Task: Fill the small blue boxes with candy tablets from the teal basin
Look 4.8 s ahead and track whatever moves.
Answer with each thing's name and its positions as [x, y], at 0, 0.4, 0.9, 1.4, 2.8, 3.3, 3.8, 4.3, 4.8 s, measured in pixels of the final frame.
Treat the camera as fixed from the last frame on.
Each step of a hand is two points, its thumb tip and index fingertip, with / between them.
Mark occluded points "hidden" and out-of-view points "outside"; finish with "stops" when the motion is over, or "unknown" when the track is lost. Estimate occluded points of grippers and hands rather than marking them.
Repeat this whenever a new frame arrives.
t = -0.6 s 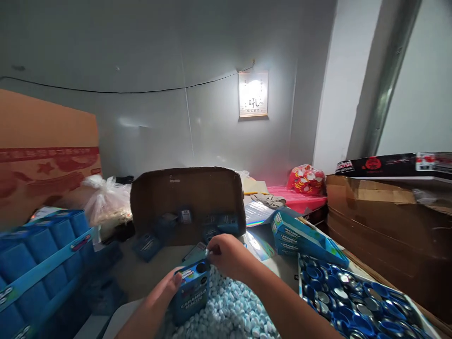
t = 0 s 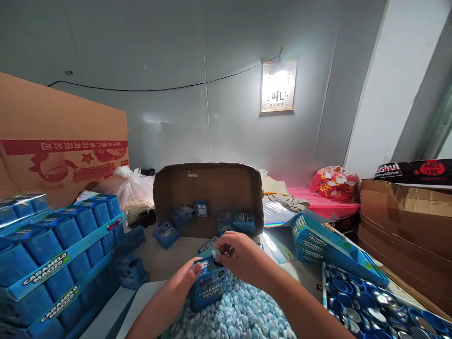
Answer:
right hand: [218, 258]/[216, 255] [219, 256]/[218, 255] [220, 256]/[218, 259] [219, 247]/[215, 251] unknown

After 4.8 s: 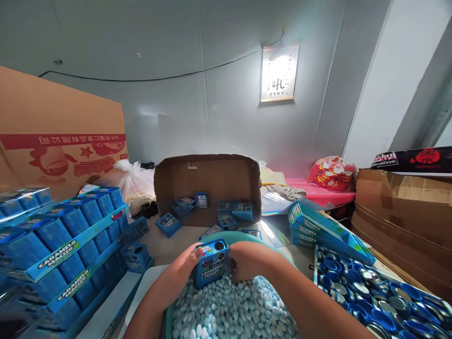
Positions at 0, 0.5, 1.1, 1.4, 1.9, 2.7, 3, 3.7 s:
right hand: [239, 282]/[239, 280] [239, 286]/[235, 281] [236, 295]/[232, 287] [238, 297]/[232, 289] [239, 305]/[232, 290] [233, 258]/[233, 259] [226, 231]/[225, 235] [217, 240]/[212, 242]

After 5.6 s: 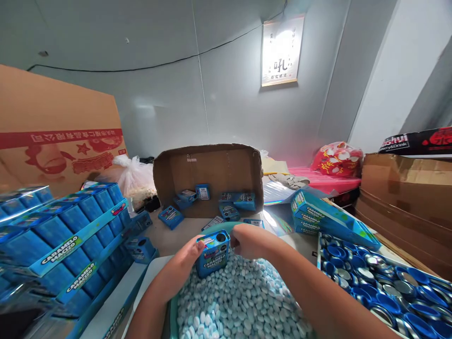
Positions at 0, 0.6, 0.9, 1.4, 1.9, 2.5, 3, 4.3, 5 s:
small blue candy box with a round hole: [213, 254] [212, 255] [211, 256] [206, 249] [130, 270] [150, 272] stops
left hand: [203, 238]/[214, 236] [203, 240]/[215, 235] [203, 239]/[215, 235] [208, 245]/[206, 230] [136, 260]/[132, 257] [95, 277]/[118, 269] outside/[55, 321] [197, 280]/[207, 277] [151, 239]/[159, 233]

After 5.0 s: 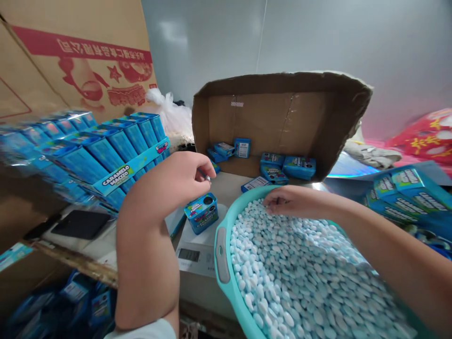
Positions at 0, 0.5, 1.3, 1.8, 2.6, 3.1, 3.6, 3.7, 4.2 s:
left hand: [206, 184]/[213, 179] [204, 191]/[212, 185] [204, 197]/[212, 191] [208, 196]/[214, 191] [282, 266]/[281, 271] [230, 211]/[240, 211] [211, 198]/[211, 197] [208, 197]/[210, 197] [206, 199]/[208, 198]
right hand: [266, 210]/[267, 213] [266, 210]/[266, 213] [270, 214]/[267, 212] [269, 214]/[265, 210] [270, 219]/[263, 209] stops

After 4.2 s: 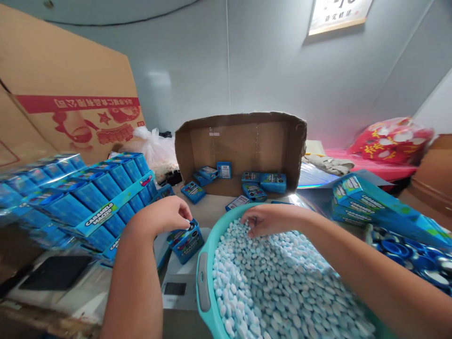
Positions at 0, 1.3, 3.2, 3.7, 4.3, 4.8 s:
left hand: [187, 226]/[191, 225] [298, 320]/[273, 292] [286, 318]/[272, 288] [260, 285]/[252, 290] [203, 225]/[207, 221] [193, 219]/[193, 223]
right hand: [250, 239]/[243, 227] [261, 254]/[247, 239] [258, 242]/[247, 229] [253, 248]/[245, 240] [255, 246]/[248, 238] [255, 250]/[248, 239]

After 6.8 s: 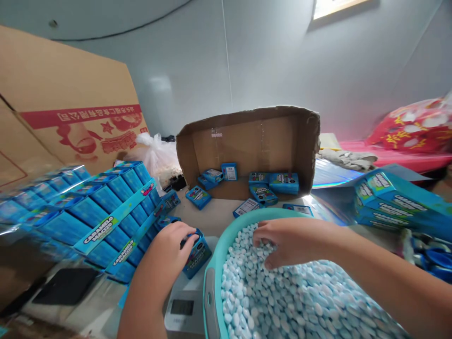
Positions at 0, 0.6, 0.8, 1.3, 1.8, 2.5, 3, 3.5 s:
left hand: [196, 233]/[198, 235] [200, 232]/[203, 231] [199, 232]/[203, 230] [275, 321]/[268, 304] outside/[278, 320] [280, 321]/[273, 323] [236, 262]/[240, 261] [199, 231]/[201, 234]
right hand: [271, 269]/[258, 250] [271, 270]/[257, 248] [272, 270]/[257, 248] [278, 271]/[258, 250] [278, 267]/[261, 253] stops

